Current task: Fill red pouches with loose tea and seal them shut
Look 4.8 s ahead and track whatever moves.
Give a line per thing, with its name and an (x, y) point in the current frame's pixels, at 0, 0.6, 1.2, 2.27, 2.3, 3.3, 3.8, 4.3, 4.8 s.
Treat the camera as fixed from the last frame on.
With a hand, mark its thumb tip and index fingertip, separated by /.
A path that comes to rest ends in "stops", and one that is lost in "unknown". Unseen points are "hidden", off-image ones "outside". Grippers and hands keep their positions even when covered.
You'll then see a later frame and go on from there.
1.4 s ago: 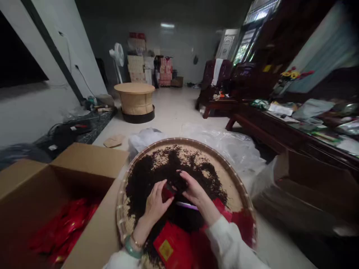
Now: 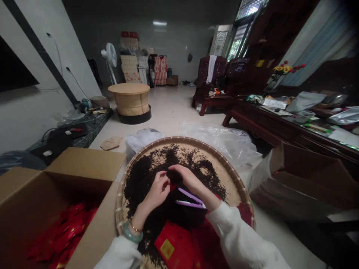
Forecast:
red pouch with gold label: (171, 186) (171, 187) (170, 190) (170, 193) (170, 193) (173, 195) (171, 197) (173, 198) (173, 199)
left hand: (167, 185)/(171, 186) (170, 180)/(173, 178) (166, 183)/(172, 182) (165, 190)/(166, 192) (165, 190)/(166, 193) (180, 202)/(177, 194) (179, 205)/(175, 196) (180, 205)/(177, 193) (170, 191)/(177, 191)
right hand: (175, 167)/(169, 170) (166, 168)/(164, 175) (172, 189)/(164, 181) (176, 189)/(176, 192) (176, 189)/(176, 192) (177, 176)/(172, 170) (178, 172)/(175, 173) (177, 196)/(175, 194) (174, 202)/(175, 199)

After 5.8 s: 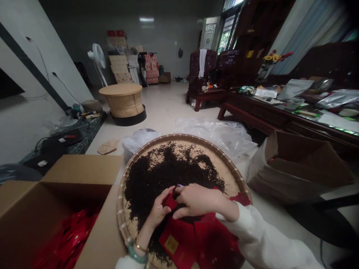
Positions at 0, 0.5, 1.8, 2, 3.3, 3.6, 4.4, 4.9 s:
red pouch with gold label: (171, 203) (170, 198) (172, 204) (171, 204) (176, 210) (178, 210) (168, 205) (172, 208)
left hand: (169, 210)/(174, 189) (162, 201)/(172, 190) (171, 190)/(174, 188) (170, 189)/(173, 190) (188, 215)/(185, 207) (184, 231)/(182, 219) (167, 200)/(174, 197) (169, 215)/(175, 193)
right hand: (173, 219)/(178, 210) (183, 176)/(183, 176) (173, 188)/(175, 189) (172, 191)/(174, 192) (167, 197)/(173, 196) (170, 192)/(182, 196) (174, 200)/(173, 204) (177, 207)/(177, 210)

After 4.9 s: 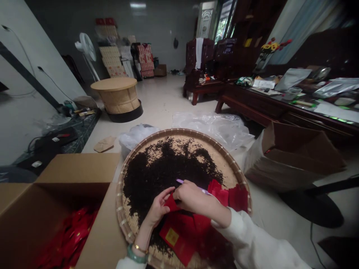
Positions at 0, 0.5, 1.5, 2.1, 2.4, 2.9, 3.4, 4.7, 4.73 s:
purple heat sealer: (194, 188) (194, 188) (194, 188) (194, 188) (186, 190) (178, 187) stops
left hand: (168, 210)/(174, 188) (170, 210)/(174, 188) (165, 193)/(176, 192) (180, 200)/(177, 195) (173, 193)/(170, 189) (179, 197)/(175, 193) (184, 209)/(179, 200) (164, 190)/(180, 200) (164, 190)/(181, 200)
right hand: (176, 203)/(177, 205) (179, 200)/(178, 204) (171, 189)/(172, 192) (173, 180)/(174, 185) (188, 197)/(183, 181) (177, 193)/(174, 181) (173, 189)/(170, 188) stops

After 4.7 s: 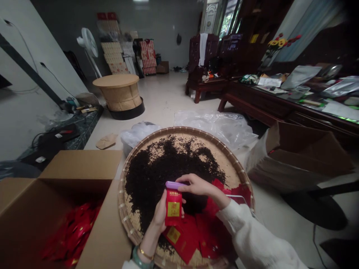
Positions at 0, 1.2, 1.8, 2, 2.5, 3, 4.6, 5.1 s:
red pouch with gold label: (173, 207) (174, 211) (173, 209) (172, 209) (172, 208) (171, 209) (87, 189) hidden
purple heat sealer: (182, 187) (182, 190) (181, 189) (180, 188) (181, 187) (182, 185) (196, 202) (196, 202)
left hand: (167, 188)/(183, 199) (171, 187)/(174, 186) (167, 187)/(178, 192) (164, 186)/(180, 197) (162, 185)/(179, 192) (165, 186)/(181, 198) (58, 217)/(95, 190) (134, 185)/(138, 181)
right hand: (177, 189)/(174, 186) (174, 192)/(172, 190) (174, 191)/(171, 189) (174, 191)/(171, 189) (176, 189)/(173, 185) (178, 188)/(174, 184) (180, 233)/(176, 221) (174, 230)/(163, 222)

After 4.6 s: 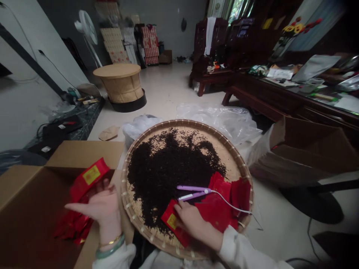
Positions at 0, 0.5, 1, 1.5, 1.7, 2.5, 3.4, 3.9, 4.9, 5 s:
red pouch with gold label: (176, 224) (176, 224) (182, 235) (184, 237) (180, 236) (179, 197) (175, 193) (174, 198) (180, 189) (180, 188)
left hand: (63, 202)/(97, 178) (135, 175)/(139, 172) (169, 205)/(170, 203) (167, 215)/(168, 210) (165, 219)/(169, 213) (173, 191)/(176, 182) (172, 181)/(176, 184) (175, 185)/(174, 186) (181, 192)/(183, 184) (180, 191)/(182, 182)
right hand: (179, 221)/(175, 210) (173, 217)/(163, 210) (176, 206)/(175, 207) (180, 219)/(178, 215) (185, 232)/(179, 224) (184, 180)/(180, 172) (180, 181)/(179, 185) (180, 187)/(179, 191) (175, 200)/(176, 205) (175, 199)/(176, 203)

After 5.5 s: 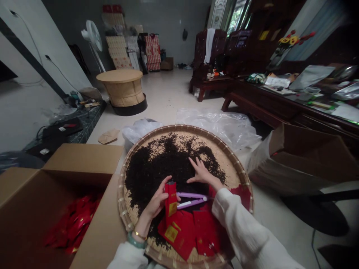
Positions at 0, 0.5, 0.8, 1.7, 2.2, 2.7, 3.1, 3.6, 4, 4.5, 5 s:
red pouch with gold label: (171, 200) (166, 181) (167, 179) (173, 171) (177, 172) (178, 174) (178, 174) hidden hidden hidden (178, 175)
handful of dark tea leaves: hidden hidden hidden (189, 165) (183, 157) (181, 160) (180, 163) hidden hidden hidden hidden
left hand: (169, 192)/(171, 178) (164, 182)/(160, 183) (169, 183)/(167, 178) (171, 170)/(173, 169) (174, 171)/(179, 171) (177, 172)/(180, 173) (178, 172)/(180, 172) (178, 174)/(180, 175) (176, 175)/(179, 176) (177, 181)/(174, 182) (175, 173)/(177, 173)
right hand: (188, 183)/(189, 158) (184, 179)/(183, 169) (183, 178)/(181, 168) (192, 156)/(188, 156) (186, 146)/(183, 145) (181, 149)/(179, 150) (183, 160)/(177, 155) (183, 176)/(176, 175) (185, 167)/(179, 165) (180, 178)/(182, 181) (178, 171)/(182, 175)

